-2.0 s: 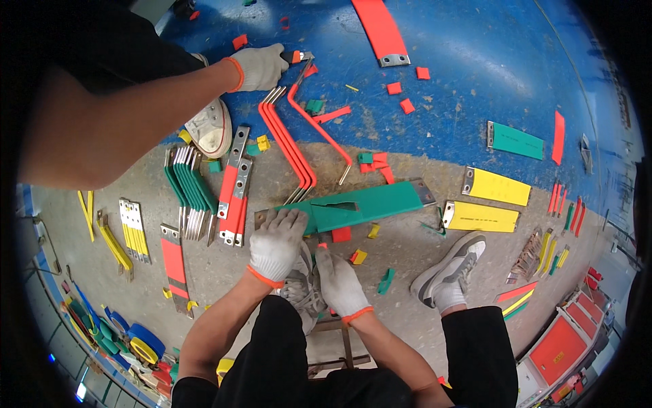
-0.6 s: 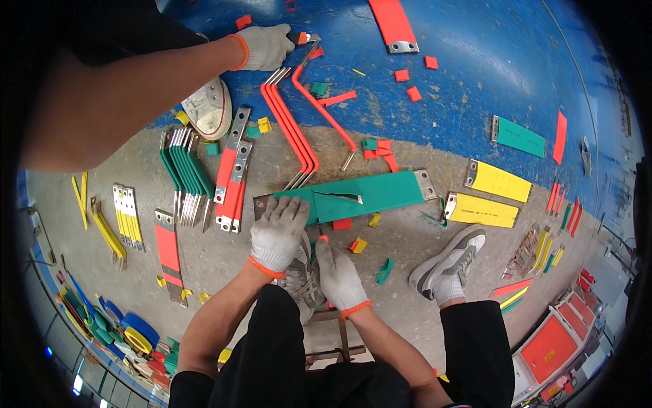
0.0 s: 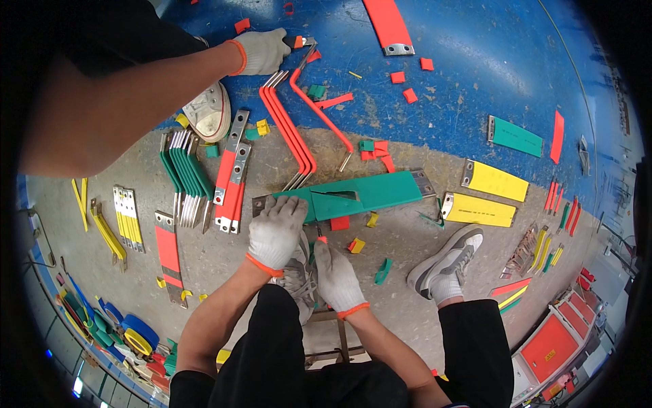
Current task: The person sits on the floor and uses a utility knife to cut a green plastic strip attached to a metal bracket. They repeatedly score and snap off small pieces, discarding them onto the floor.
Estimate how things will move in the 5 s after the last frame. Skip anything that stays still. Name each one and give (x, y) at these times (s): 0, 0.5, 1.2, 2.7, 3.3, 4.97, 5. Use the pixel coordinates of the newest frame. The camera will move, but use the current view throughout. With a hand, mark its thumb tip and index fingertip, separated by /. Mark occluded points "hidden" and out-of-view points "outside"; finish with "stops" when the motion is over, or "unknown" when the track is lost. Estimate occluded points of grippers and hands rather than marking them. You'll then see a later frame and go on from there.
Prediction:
long green-sleeved metal bar: (345, 198) (352, 186) (344, 168) (343, 166) (342, 166) (344, 203) (342, 203)
red utility knife: (325, 259) (326, 235) (315, 199) (317, 218) (316, 221) (339, 195) (337, 196)
left hand: (296, 217)/(300, 201) (288, 209)/(300, 190) (286, 180)/(291, 168) (287, 181)/(290, 166) (286, 179)/(290, 167) (297, 226)/(304, 210) (297, 226)/(303, 210)
right hand: (320, 244)/(319, 254) (318, 227)/(319, 233) (308, 190)/(306, 195) (312, 208)/(310, 209) (312, 213)/(310, 218) (346, 213)/(355, 200) (345, 213)/(353, 199)

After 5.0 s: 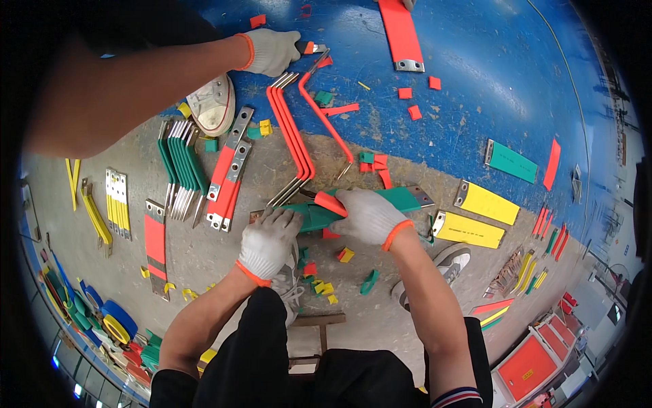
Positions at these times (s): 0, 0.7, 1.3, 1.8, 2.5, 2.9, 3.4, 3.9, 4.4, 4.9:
long green-sleeved metal bar: (336, 212) (366, 221) (372, 223) (374, 213) (365, 218) (364, 219) (363, 219) (367, 213) (363, 204) (369, 212)
red utility knife: (332, 204) (355, 227) (366, 231) (369, 221) (348, 275) (348, 274) (349, 272) (350, 260) (344, 246) (377, 251)
left hand: (289, 230)/(297, 215) (319, 240)/(325, 224) (318, 234)/(326, 221) (319, 230)/(325, 214) (318, 236)/(327, 221) (318, 237)/(326, 221) (321, 238)/(327, 222) (316, 228)/(325, 214) (316, 217)/(322, 202) (313, 225)/(322, 213)
right hand: (338, 222)/(347, 209) (356, 236)/(364, 225) (351, 238)/(358, 227) (356, 226)/(361, 213) (347, 257)/(338, 278) (342, 260)/(338, 277) (343, 258)/(338, 279) (347, 252)/(343, 266) (339, 242)/(338, 248) (375, 248)/(363, 252)

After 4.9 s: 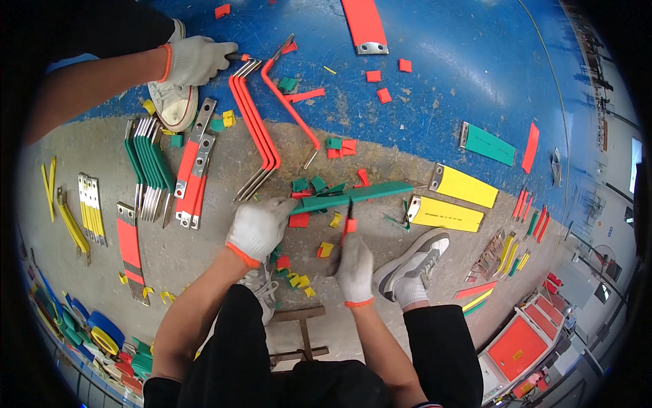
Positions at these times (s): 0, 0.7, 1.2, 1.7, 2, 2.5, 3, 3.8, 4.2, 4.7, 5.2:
long green-sleeved metal bar: (339, 200) (339, 205) (336, 209) (338, 202) (337, 195) (334, 189) stops
red utility knife: (350, 241) (368, 249) (366, 246) (363, 242) (360, 229) (351, 218) (347, 216) (346, 217) (345, 219) (344, 231) (338, 235)
left hand: (283, 216)/(291, 204) (283, 227)/(291, 211) (283, 221)/(292, 207) (282, 215)/(293, 199) (281, 205)/(289, 190) (283, 202)/(284, 187) stops
right hand: (348, 238)/(336, 242) (369, 241)/(357, 257) (363, 237)/(357, 253) (360, 236)/(356, 245) (356, 226)/(353, 232) (345, 217)/(347, 218) (340, 216)/(343, 216) (339, 217)/(346, 203) (339, 220)/(347, 203) (340, 231)/(342, 232) (331, 238)/(335, 238)

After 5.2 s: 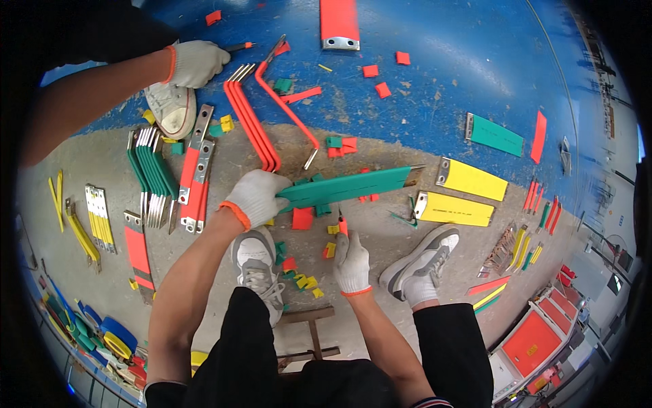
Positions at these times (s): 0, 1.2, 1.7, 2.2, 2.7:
long green-sleeved metal bar: (336, 189) (333, 190) (334, 190) (335, 190) (338, 210)
red utility knife: (344, 236) (313, 229) (315, 236) (315, 243) (317, 270)
right hand: (337, 239)/(341, 238) (309, 232)/(312, 234) (312, 239)/(315, 243) (309, 248)/(316, 248) (330, 224)/(342, 210)

